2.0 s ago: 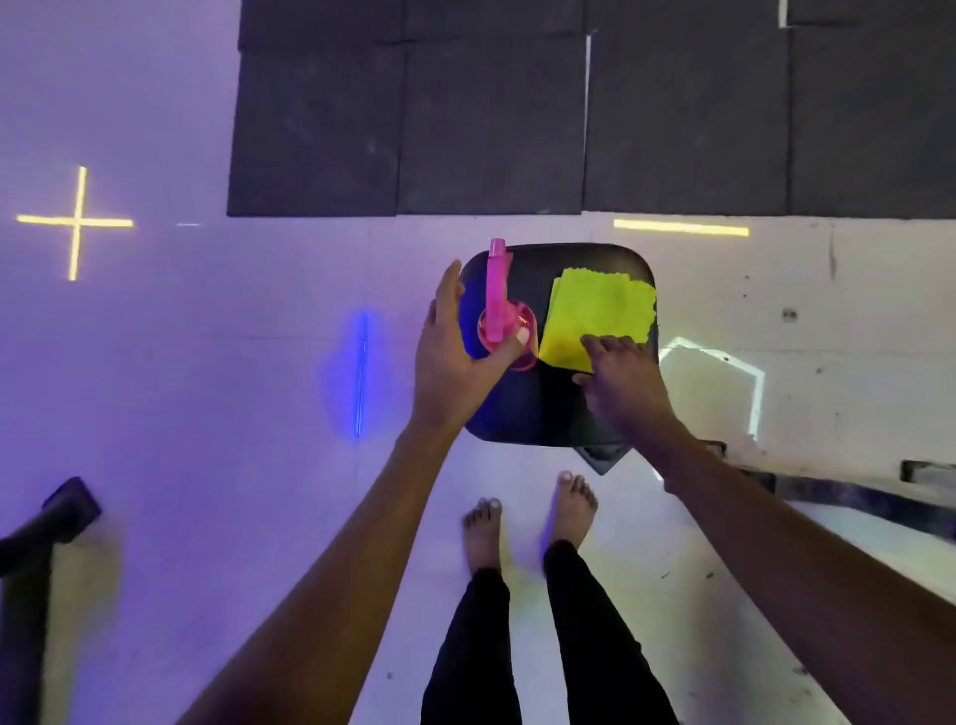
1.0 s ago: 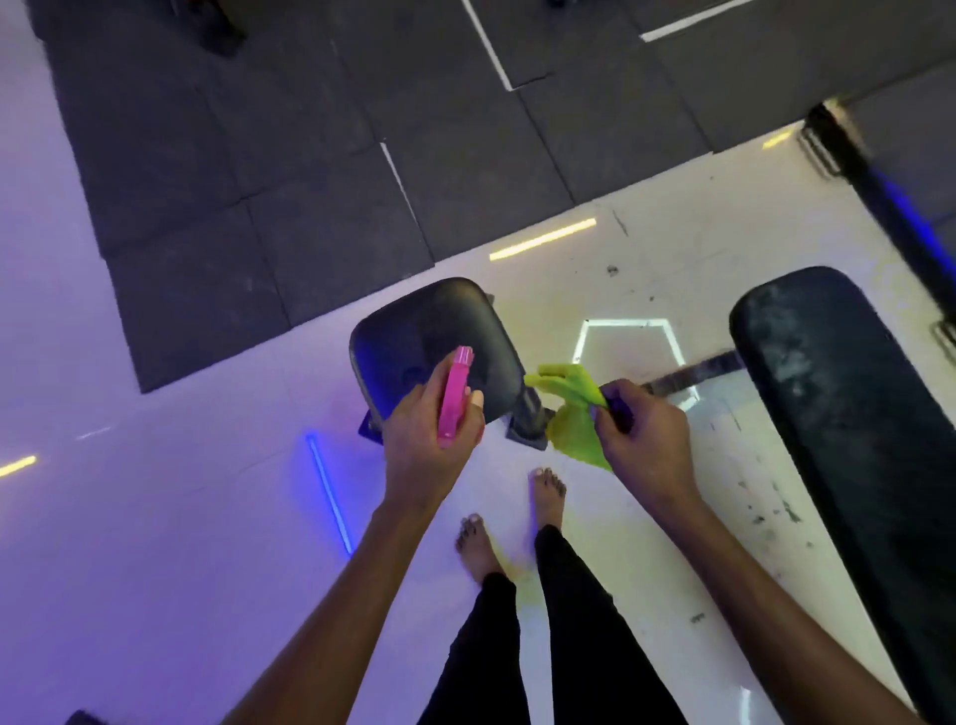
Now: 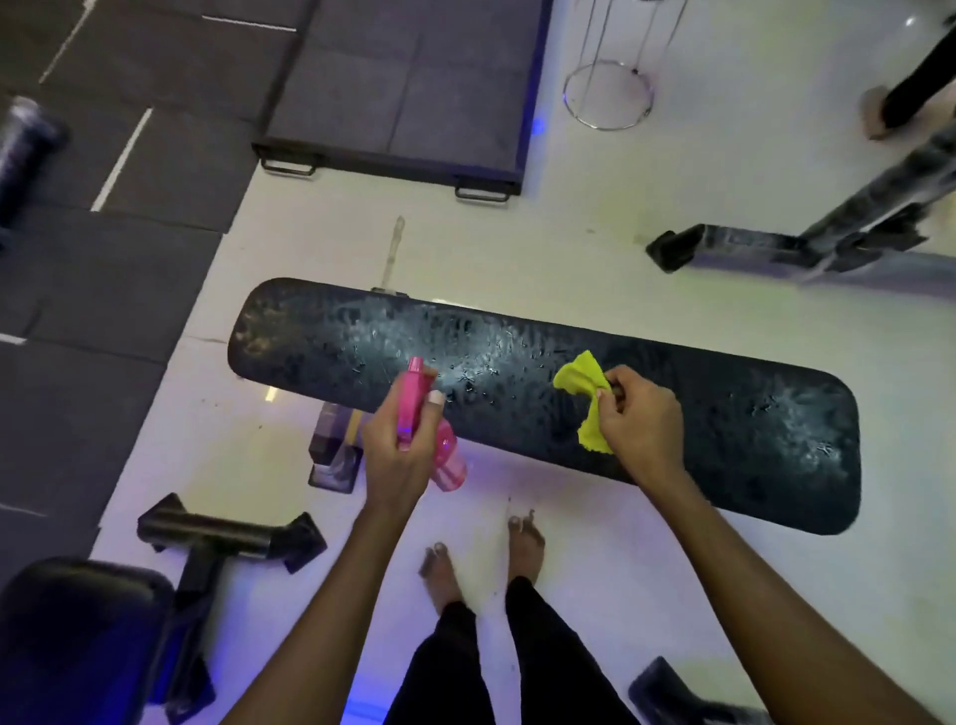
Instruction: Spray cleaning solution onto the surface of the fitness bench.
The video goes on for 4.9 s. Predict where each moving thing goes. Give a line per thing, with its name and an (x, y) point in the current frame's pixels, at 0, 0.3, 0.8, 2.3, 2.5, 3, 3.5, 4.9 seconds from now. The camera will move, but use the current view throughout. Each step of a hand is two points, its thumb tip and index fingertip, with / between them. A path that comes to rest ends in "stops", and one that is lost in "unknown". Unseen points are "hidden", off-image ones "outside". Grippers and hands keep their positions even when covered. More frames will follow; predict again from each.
pink spray bottle: (427, 428) (466, 395) (400, 423) (416, 448) (443, 450) (522, 438) (663, 345) (624, 356)
yellow-green towel: (587, 398) (570, 375) (559, 386) (552, 385) (563, 385) (629, 396) (693, 417) (475, 406)
left hand: (435, 387)/(442, 372) (468, 363)/(476, 351) (399, 389)/(401, 380) (443, 409)/(430, 432) (473, 414)/(467, 431) (550, 401)/(533, 420) (670, 313)/(659, 307) (460, 426)/(456, 419)
right hand: (604, 393)/(604, 392) (552, 400)/(559, 385) (479, 419)/(501, 379) (509, 404)/(535, 368) (541, 407)/(552, 388) (644, 398)/(644, 391) (711, 419)/(713, 416) (495, 400)/(498, 389)

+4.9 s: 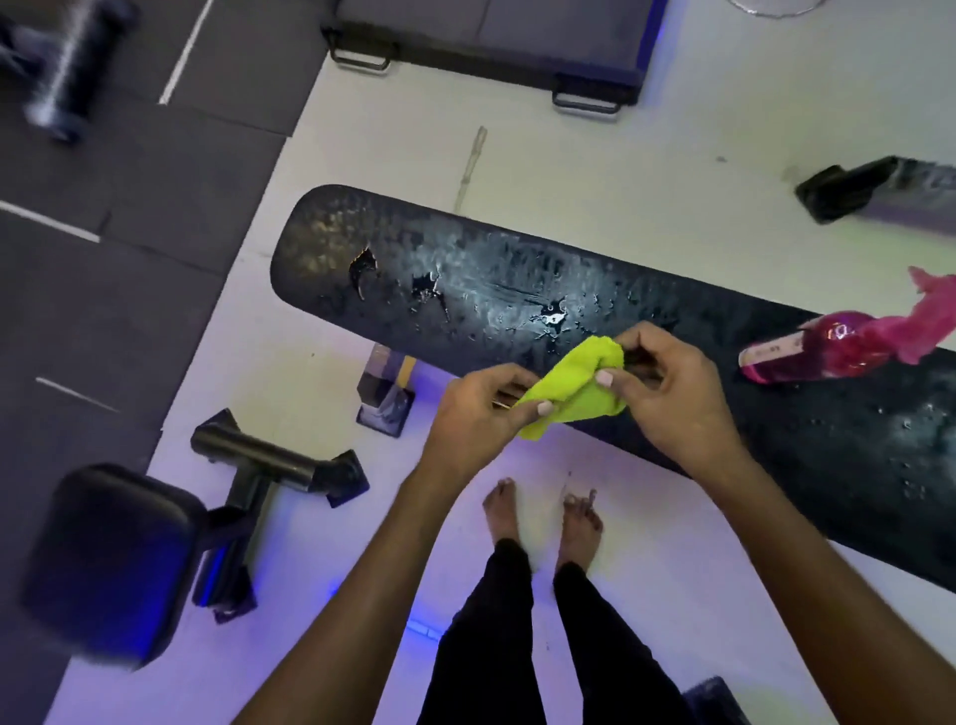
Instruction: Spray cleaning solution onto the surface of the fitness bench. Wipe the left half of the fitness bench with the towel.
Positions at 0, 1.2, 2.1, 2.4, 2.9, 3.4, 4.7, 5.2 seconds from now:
yellow-green towel: (572, 386) (282, 191) (327, 238) (304, 258) (304, 263) (309, 262) (346, 251) (369, 264)
left hand: (543, 407)/(538, 396) (271, 240)/(273, 223) (360, 220)/(345, 189) (312, 253)/(288, 231) (314, 259)/(287, 237) (328, 246)/(302, 223) (367, 216)/(364, 182) (396, 237)/(388, 200)
right hand: (599, 378)/(608, 364) (355, 173)/(349, 171) (387, 276)/(400, 221) (388, 277)/(400, 220) (387, 275)/(399, 221) (412, 280)/(427, 222) (435, 293)/(450, 238) (440, 293)/(456, 237)

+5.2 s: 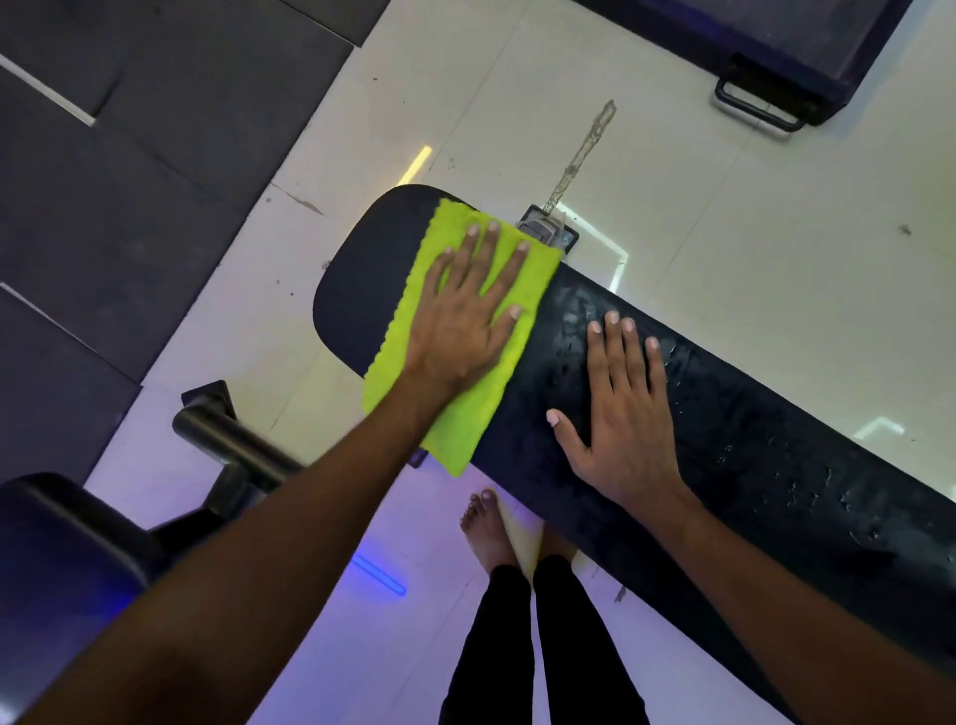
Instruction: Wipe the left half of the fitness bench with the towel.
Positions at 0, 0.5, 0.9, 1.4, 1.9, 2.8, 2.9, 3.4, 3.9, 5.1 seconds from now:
yellow-green towel: (462, 329) (490, 342) (519, 362) (503, 380) (529, 400) (516, 373) (549, 373) (617, 410) (610, 476) (641, 474)
left hand: (512, 300)/(514, 241) (549, 319)/(550, 257) (584, 343)/(589, 280) (560, 358)/(559, 297) (596, 385)/(590, 319) (578, 342)/(544, 283) (632, 345)/(620, 281) (692, 394)/(683, 326) (675, 463)/(646, 398) (694, 454)/(680, 391)
right hand: (556, 400)/(603, 326) (601, 430)/(655, 359) (600, 430)/(657, 361) (603, 437)/(660, 370) (632, 461)/(699, 398) (627, 449)/(707, 394) (629, 452)/(706, 394) (698, 501)/(774, 444) (716, 531)/(799, 481) (789, 574)/(879, 535)

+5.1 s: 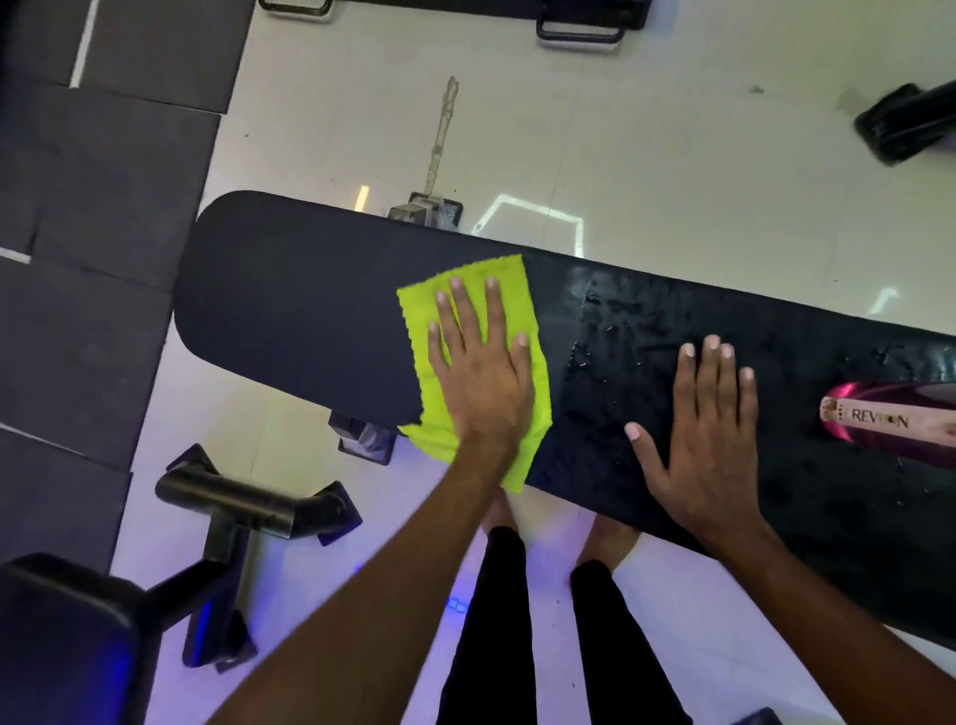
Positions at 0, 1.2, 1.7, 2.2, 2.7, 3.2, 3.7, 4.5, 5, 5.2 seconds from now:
yellow-green towel: (476, 368) (589, 367) (613, 406) (618, 386) (618, 423) (588, 426) (577, 440) (651, 384) (654, 390) (655, 458)
left hand: (515, 333)/(482, 283) (664, 333)/(661, 269) (684, 383)/(683, 319) (705, 360)/(697, 293) (683, 411)/(679, 348) (649, 403)/(647, 342) (628, 427)/(610, 369) (737, 343)/(746, 276) (735, 348)/(735, 283) (720, 445)/(690, 384)
right hand: (639, 412)/(700, 348) (664, 441)/(724, 380) (687, 471)/(746, 409) (699, 479)/(755, 418) (715, 498)/(775, 441) (716, 498)/(776, 441) (737, 514)/(816, 461) (761, 510)/(850, 464) (802, 522)/(892, 478) (804, 525)/(892, 478)

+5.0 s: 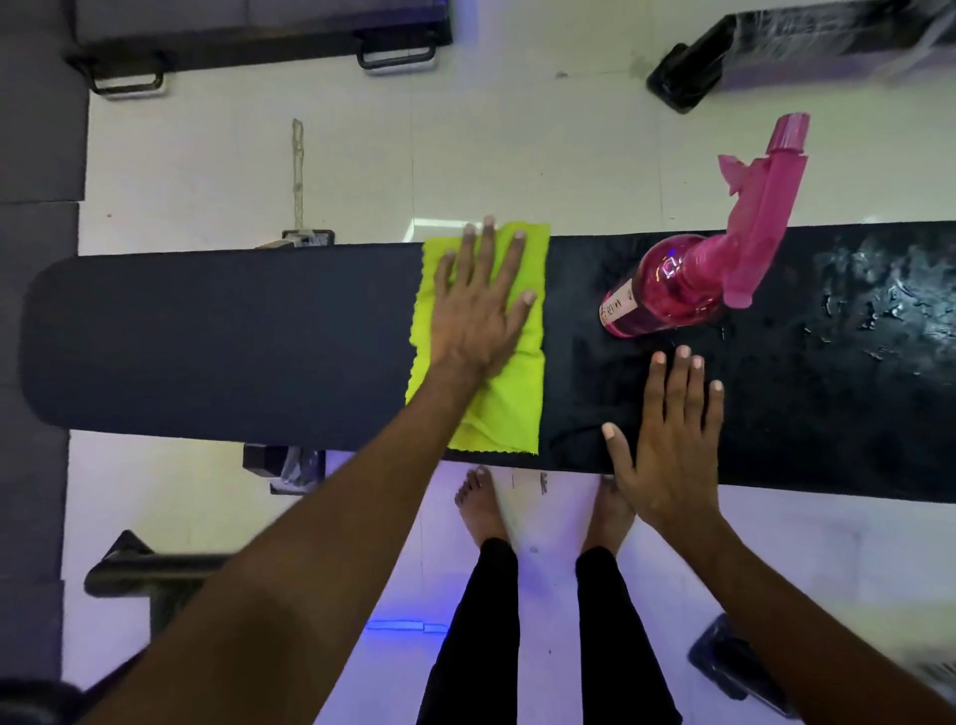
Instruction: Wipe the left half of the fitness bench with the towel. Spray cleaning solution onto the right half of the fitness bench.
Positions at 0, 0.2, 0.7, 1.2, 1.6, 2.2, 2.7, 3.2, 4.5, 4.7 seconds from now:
pink spray bottle: (696, 269) (696, 269) (696, 269) (696, 269) (696, 269) (696, 269) (694, 245) (775, 386) (603, 481) (571, 501)
yellow-green towel: (480, 341) (497, 400) (517, 404) (520, 380) (503, 346) (508, 331) stops
left hand: (522, 285)/(507, 232) (535, 370)/(496, 326) (567, 375)/(526, 331) (566, 329)/(543, 277) (557, 301)/(527, 252) (585, 312)/(565, 252) (777, 223)/(769, 156) outside/(925, 351) (715, 441)/(676, 440) (670, 463)/(633, 457)
right hand: (616, 416)/(671, 358) (617, 418)/(671, 358) (624, 422)/(670, 360) (622, 423)/(672, 360) (622, 423)/(671, 361) (655, 427)/(698, 371) (741, 453)/(794, 405) (905, 441)/outside (740, 460)/(820, 419) (711, 463)/(788, 418)

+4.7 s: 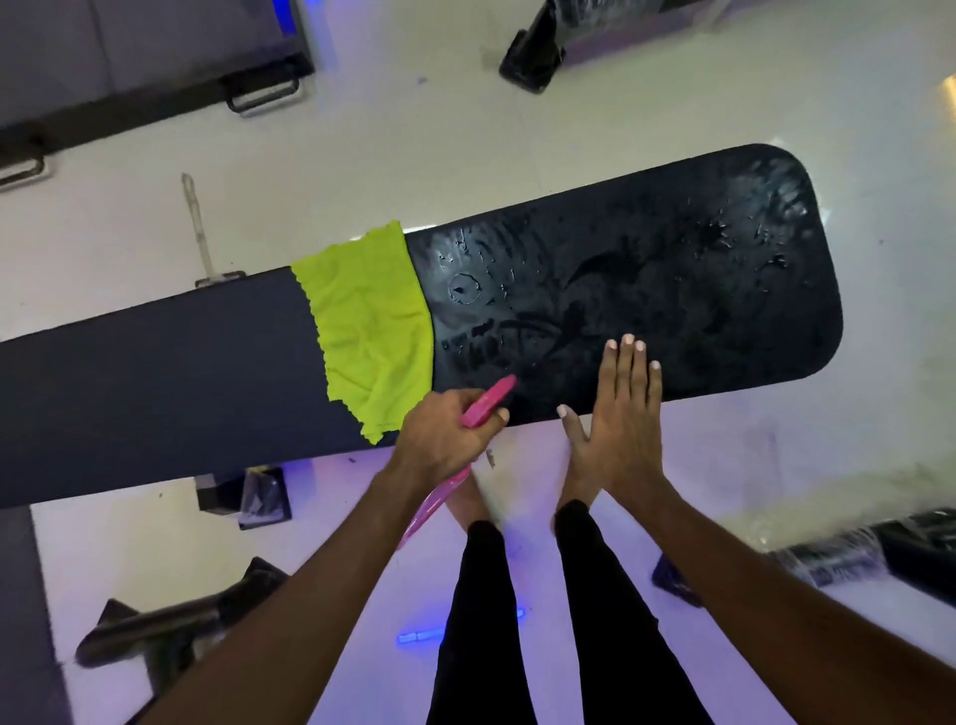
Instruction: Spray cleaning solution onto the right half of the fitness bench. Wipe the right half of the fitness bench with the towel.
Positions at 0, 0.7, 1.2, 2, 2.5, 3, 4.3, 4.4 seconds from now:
pink spray bottle: (456, 460) (275, 426) (211, 360) (222, 384) stops
yellow-green towel: (367, 329) (367, 329) (372, 330) (386, 363) (513, 376) (862, 229) (755, 248) (761, 250)
left hand: (508, 407)/(491, 410) (217, 380)/(226, 364) (116, 333)/(89, 303) (347, 414)/(326, 403) (492, 316)/(496, 307) (781, 133)/(790, 130) (630, 238)/(633, 181) (631, 237)/(633, 180)
right hand: (566, 400)/(619, 346) (420, 392)/(440, 359) (408, 388)/(431, 360) (454, 422)/(453, 413) (596, 390)/(584, 375) (926, 306)/(920, 289) (708, 174)/(758, 136) (714, 201)/(750, 149)

